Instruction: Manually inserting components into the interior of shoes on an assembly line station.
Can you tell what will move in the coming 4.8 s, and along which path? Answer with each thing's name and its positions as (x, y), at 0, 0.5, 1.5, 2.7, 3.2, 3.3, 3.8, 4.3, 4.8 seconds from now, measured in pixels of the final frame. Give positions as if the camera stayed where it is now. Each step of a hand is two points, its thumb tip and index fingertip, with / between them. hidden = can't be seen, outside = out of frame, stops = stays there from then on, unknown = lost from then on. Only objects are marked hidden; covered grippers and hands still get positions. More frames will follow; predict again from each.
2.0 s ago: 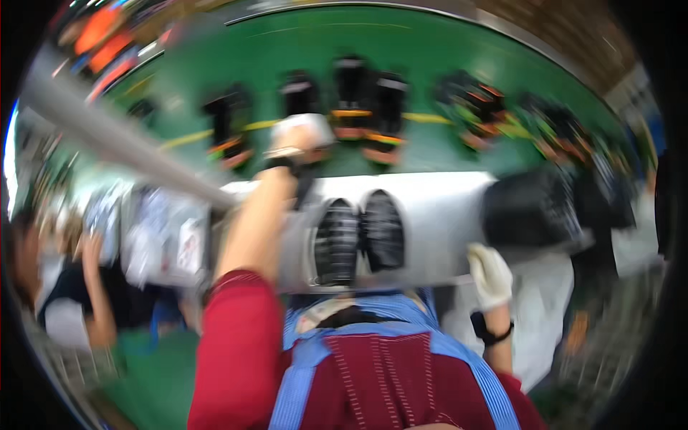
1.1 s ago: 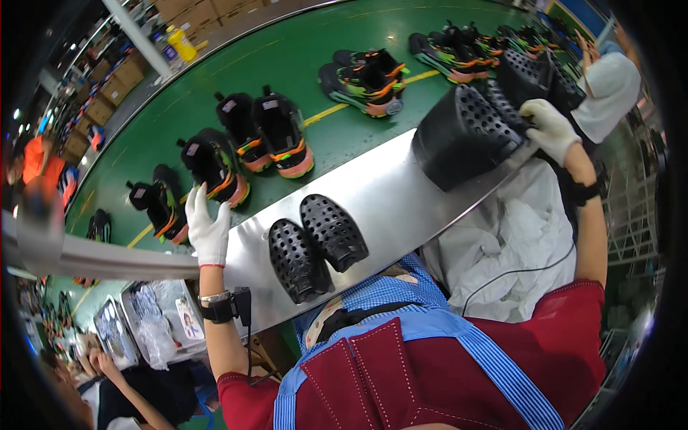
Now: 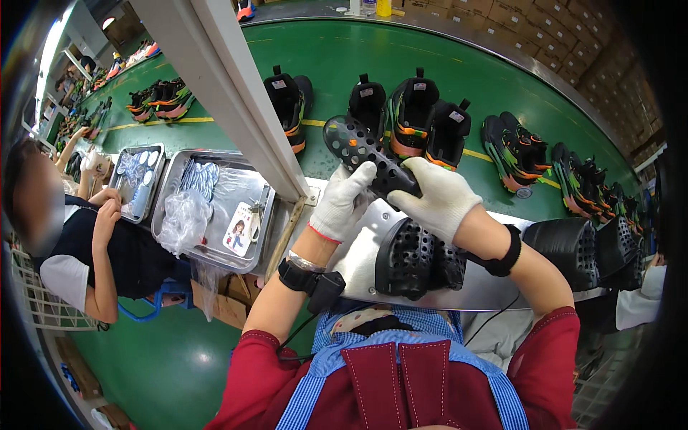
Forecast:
black sneaker with orange and green trim: (365, 107) (363, 115) (345, 120) (348, 116) (337, 116) (335, 115) (312, 107) (289, 109) (289, 109)
black sneaker with orange and green trim: (413, 113) (413, 113) (413, 113) (392, 104) (388, 104) (386, 105) (416, 133) (412, 127) (411, 128)
black sneaker with orange and green trim: (447, 134) (447, 134) (447, 134) (447, 134) (447, 134) (447, 134) (447, 134) (459, 152) (460, 150)
black perforated shoe insert: (371, 158) (385, 128) hidden hidden hidden hidden hidden hidden hidden
left hand: (369, 164)/(378, 152) (364, 151)/(355, 128) (378, 168)/(370, 174) (367, 164)/(360, 163) (365, 163)/(354, 163) (361, 162)/(350, 162) (325, 142)/(317, 121) (438, 168)/(423, 157) (443, 178)/(430, 162)
right hand: (393, 196)/(408, 181) (404, 137)/(424, 144) (355, 132)/(347, 123) (383, 118)/(399, 113) (376, 138)/(385, 134) (377, 139)/(385, 135) (434, 171)/(440, 162) (467, 187)/(474, 178) (475, 180)/(480, 175)

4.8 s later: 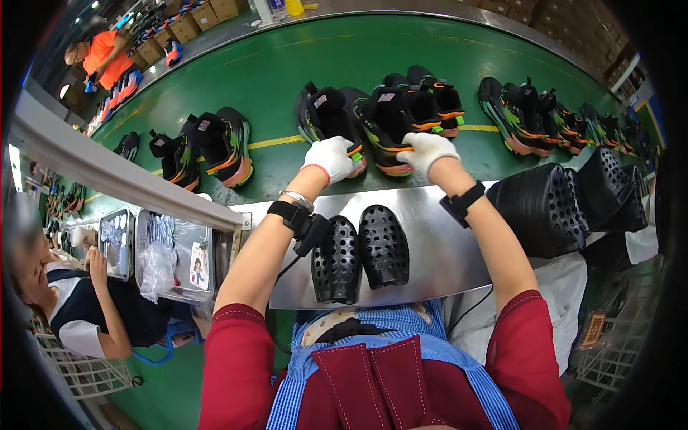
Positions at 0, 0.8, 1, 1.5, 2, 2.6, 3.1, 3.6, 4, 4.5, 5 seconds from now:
black sneaker with orange and green trim: (328, 124) (328, 126) (326, 125) (321, 130) (316, 120) (294, 121) (294, 121) (294, 121) (294, 121) (278, 125) (287, 135)
black sneaker with orange and green trim: (385, 129) (387, 108) stops
black perforated shoe insert: hidden (583, 198) (580, 204) (572, 204) (595, 183) (328, 178) (302, 161) (310, 147) (318, 151) (325, 148) (319, 141)
left hand: (364, 167)/(351, 152) (340, 177)/(331, 155) (340, 179)/(330, 157) (329, 179)/(321, 165) (342, 159)/(319, 121) (306, 189)/(346, 161) (302, 156)/(303, 148) (308, 144)/(306, 138) (323, 145)/(322, 137) (303, 168)/(297, 157) (324, 172)/(319, 165)
right hand: (400, 157)/(409, 150) (584, 231)/(584, 223) (593, 237)/(592, 227) (577, 256)/(580, 234) (605, 250)/(612, 226) (379, 218)/(364, 202) (317, 198)/(338, 178) (332, 172)/(348, 166) (338, 170)/(352, 164) (332, 149)/(352, 142) (321, 125)/(341, 119)

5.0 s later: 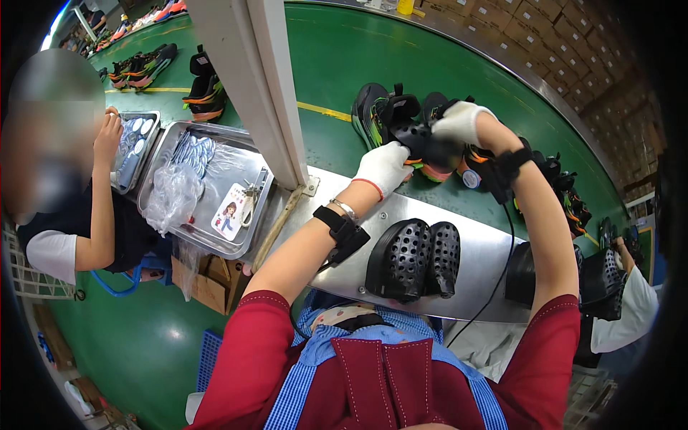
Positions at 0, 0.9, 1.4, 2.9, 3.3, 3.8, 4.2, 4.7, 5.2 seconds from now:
black sneaker with orange and green trim: (384, 120) (370, 113) (370, 110) (356, 109) (351, 108) (349, 106) (347, 96) (342, 97) (336, 98)
left hand: (409, 172)/(403, 163) (398, 177)/(387, 180) (391, 175)/(382, 176) (375, 164)/(366, 167) (369, 165)/(359, 165) (366, 166)/(351, 160) (369, 145)/(357, 131) outside (362, 162)/(365, 121)
right hand: (439, 132)/(451, 135) (385, 117)/(383, 117) (380, 119)/(382, 119) (486, 277)/(482, 279) (485, 277)/(485, 277) (481, 285)/(481, 282) (480, 287)/(480, 284) (480, 287)/(481, 284) (476, 287)/(475, 285)

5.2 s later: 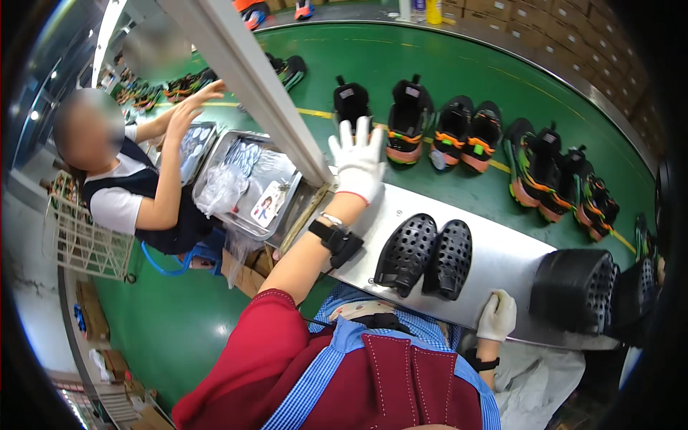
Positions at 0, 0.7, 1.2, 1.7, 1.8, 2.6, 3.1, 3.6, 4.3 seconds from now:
black sneaker with orange and green trim: (351, 107) (349, 104) (345, 99) (406, 114) (396, 114) (343, 104) stops
black sneaker with orange and green trim: (409, 120) (409, 120) (409, 120) (409, 120) (409, 120) (435, 122) (419, 119) (405, 110) (405, 110)
black perforated shoe insert: hidden hidden hidden hidden hidden (607, 293) (642, 279) (468, 177) (408, 154)
left hand: (380, 163)/(378, 126) (370, 126)/(357, 112) (372, 123)/(356, 121) (427, 138)/(414, 132) (422, 134)/(408, 131) (434, 157)/(425, 143) (434, 158)/(427, 140) (444, 159)/(440, 141) (407, 150)/(421, 148)
right hand: (497, 295)/(497, 293) (493, 298)/(492, 296) (491, 298)/(491, 295) (492, 303)/(494, 298) (490, 298)/(491, 292) (603, 331)/(612, 311) unknown

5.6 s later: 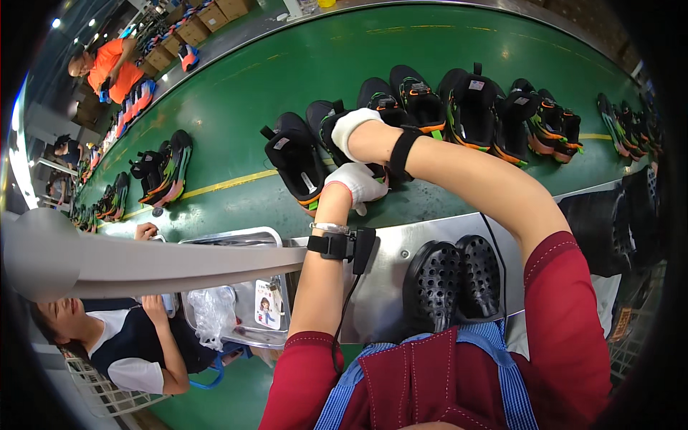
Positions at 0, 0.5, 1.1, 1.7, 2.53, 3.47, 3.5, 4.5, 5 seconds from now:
black sneaker with orange and green trim: (333, 134) (334, 131) (334, 136) (298, 166) stops
black sneaker with orange and green trim: (470, 107) (470, 107) (470, 107) (470, 107) (470, 107) (470, 107) (470, 107) (406, 112) (425, 124)
pair of small black sneakers: (402, 99) (402, 99) (402, 99) (380, 110) (369, 118) (359, 118) (359, 117) (323, 129) (323, 129)
left hand: (389, 190)/(372, 192) (387, 187)/(374, 190) (346, 168)/(332, 138) (413, 143)/(391, 124) (402, 153)/(380, 141) (393, 152)/(375, 139) (392, 152)/(374, 139) (421, 154)/(413, 134) (464, 177)/(441, 156)
right hand: (357, 147)/(348, 140) (343, 134)/(341, 130) (522, 218)/(524, 215) (521, 260)/(520, 260) (527, 255)/(526, 253) (533, 253)/(535, 245) (534, 254)/(535, 245) (528, 264)/(527, 261) (526, 269)/(524, 266)

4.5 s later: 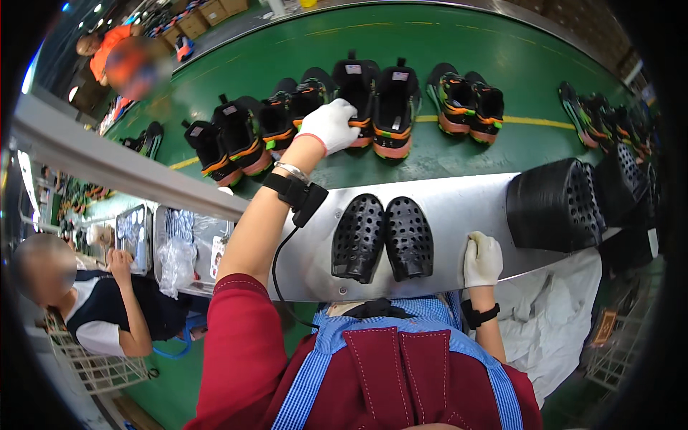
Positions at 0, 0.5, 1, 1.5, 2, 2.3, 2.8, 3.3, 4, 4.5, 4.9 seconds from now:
black sneaker with orange and green trim: (355, 99) (373, 106) (372, 109) (359, 103) (359, 103) (359, 103) (359, 103) (359, 103) (345, 103) (330, 107) (329, 110)
black perforated shoe insert: (582, 202) (582, 202) (582, 202) (577, 198) (611, 177) (478, 158) (332, 158) (359, 128) (396, 127) (358, 123) hidden
left hand: (354, 128)/(350, 113) (394, 148)/(378, 133) (386, 152)/(379, 147) (366, 150)/(371, 119) (335, 172)/(333, 147) (366, 151)/(367, 128) (297, 135)/(317, 123) (330, 105)/(327, 102) (365, 152)/(360, 134) (360, 151)/(354, 141) (363, 156)/(358, 153)
right hand: (474, 240)/(473, 237) (471, 245)/(469, 242) (527, 251)/(529, 239) (590, 246)/(593, 225) (620, 244)/(627, 218) (511, 214)/(509, 188) (361, 189)/(350, 148) (375, 160)/(378, 148) (416, 140)/(426, 127) (364, 123)/(383, 113) (332, 120)/(343, 111)

